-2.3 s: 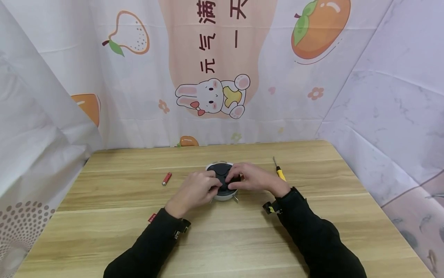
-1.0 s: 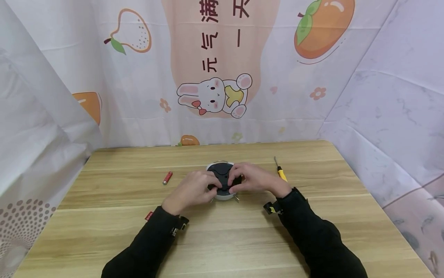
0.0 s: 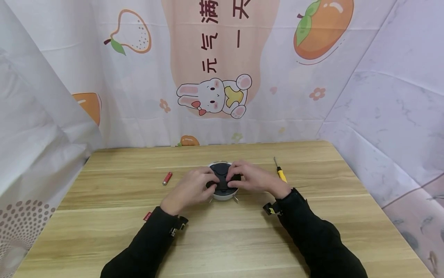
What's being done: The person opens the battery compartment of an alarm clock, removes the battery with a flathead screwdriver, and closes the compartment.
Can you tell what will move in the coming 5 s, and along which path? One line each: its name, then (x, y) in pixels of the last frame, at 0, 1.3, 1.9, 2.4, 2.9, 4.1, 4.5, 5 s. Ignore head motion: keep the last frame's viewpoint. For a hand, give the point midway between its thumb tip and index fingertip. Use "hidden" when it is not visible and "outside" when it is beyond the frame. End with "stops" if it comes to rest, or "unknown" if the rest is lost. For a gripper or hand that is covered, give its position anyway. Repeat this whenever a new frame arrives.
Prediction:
right hand: (231, 186) (232, 173) (232, 174) (231, 174) (231, 175) (240, 181) (239, 187) (238, 187)

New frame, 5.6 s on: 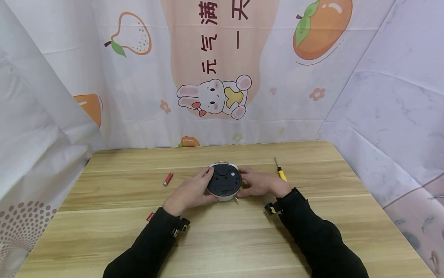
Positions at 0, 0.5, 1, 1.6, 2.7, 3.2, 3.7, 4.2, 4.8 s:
black battery compartment cover: (223, 188) (223, 188) (224, 187) (222, 184) (216, 184) (215, 184) stops
right hand: (238, 186) (238, 183) (239, 187) (235, 183) (234, 182) (234, 182) (233, 179) stops

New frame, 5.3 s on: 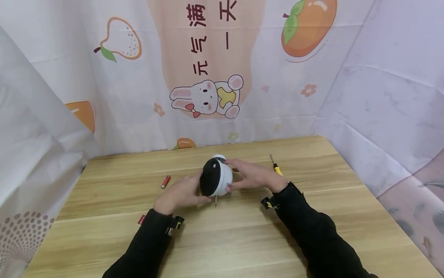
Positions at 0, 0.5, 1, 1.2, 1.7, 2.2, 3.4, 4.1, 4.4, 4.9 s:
white twin-bell alarm clock: (216, 177) (214, 178) (215, 177) (214, 178) (214, 178) (216, 179) (215, 179) (211, 182) stops
left hand: (212, 185) (213, 181) (217, 177) (215, 178) (215, 177) (217, 179) (215, 178) (209, 176) (209, 181) (207, 181)
right hand: (228, 176) (223, 177) (225, 176) (223, 178) (223, 180) (224, 184) (224, 182) (224, 188) (225, 191) (223, 187)

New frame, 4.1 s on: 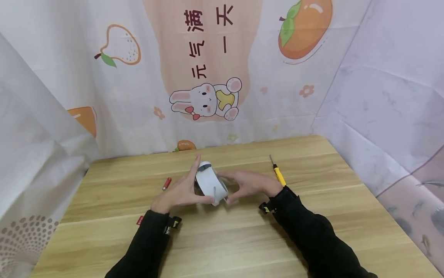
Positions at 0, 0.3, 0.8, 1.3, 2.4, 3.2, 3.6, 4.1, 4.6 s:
left hand: (209, 178) (208, 182) (207, 182) (210, 186) stops

